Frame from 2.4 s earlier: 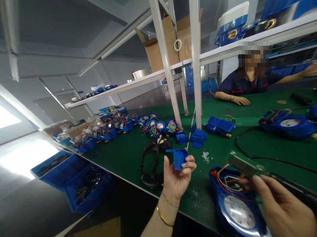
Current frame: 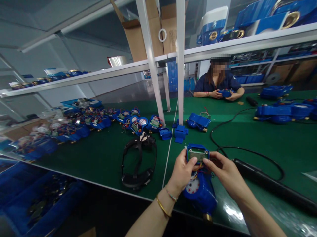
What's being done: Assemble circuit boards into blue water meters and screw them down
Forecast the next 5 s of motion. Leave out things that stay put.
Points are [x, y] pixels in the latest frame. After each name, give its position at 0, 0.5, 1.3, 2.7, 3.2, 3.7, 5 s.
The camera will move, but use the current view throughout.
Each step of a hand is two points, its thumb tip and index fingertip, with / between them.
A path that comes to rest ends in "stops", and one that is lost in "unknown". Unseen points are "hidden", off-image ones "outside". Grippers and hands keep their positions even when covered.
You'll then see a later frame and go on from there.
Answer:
blue plastic tray: [197, 149] [198, 149] [193, 151] [222, 166] [223, 168] [225, 169] [216, 167]
green circuit board with LCD: [197, 157] [198, 155] [194, 156] [224, 173] [225, 176] [228, 178] [216, 173]
blue water meter: [199, 188] [199, 188] [195, 182] [221, 198] [220, 200] [220, 200] [217, 196]
black electric screwdriver: [272, 185] [272, 185] [272, 185] hidden hidden hidden [220, 169]
left hand: [201, 157]/[197, 151] [199, 162]/[197, 156] [197, 161]/[194, 156] [221, 186]/[201, 163] [226, 191]/[201, 162] [233, 200]/[201, 161] [184, 156]/[185, 155]
right hand: [203, 158]/[203, 158] [203, 160]/[203, 159] [197, 181]/[211, 160] [233, 173]/[235, 168] [232, 173]/[236, 167] [234, 172]/[239, 170] [240, 164]/[248, 168]

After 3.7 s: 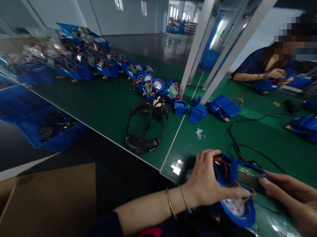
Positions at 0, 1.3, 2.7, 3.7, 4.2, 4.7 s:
blue plastic tray: [249, 169] [238, 163] stops
green circuit board with LCD: [249, 178] [236, 169] stops
blue water meter: [233, 196] [227, 188] stops
black electric screwdriver: hidden [260, 174] outside hidden hidden hidden
left hand: [253, 203]/[221, 151] [193, 136]/[196, 136] [194, 114]/[195, 116] [205, 140]/[203, 140] [205, 140]/[205, 142] [221, 137]/[213, 137]
right hand: [258, 175]/[261, 174] [265, 169]/[265, 173] outside unknown

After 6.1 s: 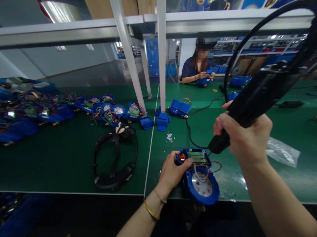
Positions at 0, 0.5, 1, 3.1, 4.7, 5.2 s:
black electric screwdriver: [253, 100] [237, 125] [219, 153] [233, 96] hidden [241, 149]
left hand: [191, 160]/[184, 156] [160, 160]/[160, 151] [159, 157]/[166, 157] [194, 161]/[182, 152] [166, 150]/[166, 150] [173, 152]/[171, 159]

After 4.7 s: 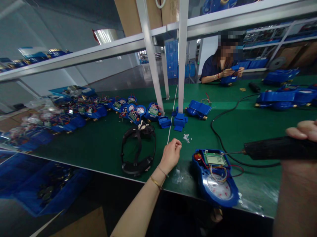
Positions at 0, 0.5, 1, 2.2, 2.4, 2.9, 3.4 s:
black electric screwdriver: hidden [267, 147] [262, 151] [273, 97] [271, 97] [273, 93] [272, 97]
left hand: [183, 147]/[183, 147] [190, 148]/[188, 155] [189, 151]/[190, 153] [212, 166]/[195, 152] stops

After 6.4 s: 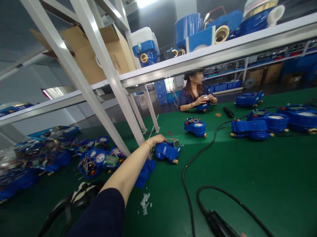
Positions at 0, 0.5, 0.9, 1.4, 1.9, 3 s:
black electric screwdriver: hidden hidden [237, 232] outside stops
blue water meter: [166, 151] [169, 163] [171, 194] outside outside outside
green circuit board with LCD: [175, 144] [176, 147] [171, 178] outside outside hidden
left hand: [170, 137]/[169, 138] [170, 155]/[169, 157] [181, 182]/[176, 180] outside outside outside

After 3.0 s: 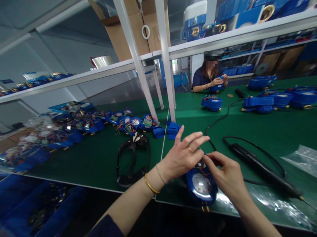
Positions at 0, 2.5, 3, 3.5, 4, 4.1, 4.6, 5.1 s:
blue plastic tray: hidden [138, 154] [152, 156] hidden hidden hidden hidden hidden
green circuit board with LCD: hidden hidden hidden [201, 153] [197, 155] [196, 155] [195, 151] [193, 150]
blue plastic tray: [158, 132] [140, 153] [154, 156] [153, 156] [169, 149] [170, 149] [177, 148] [184, 150]
left hand: [199, 154]/[202, 157] [146, 159]/[141, 164] [150, 156]/[154, 162] [155, 161]/[151, 153] [165, 152]/[167, 152] [166, 152]/[169, 152] [177, 152]/[177, 151] [189, 157]/[190, 152]

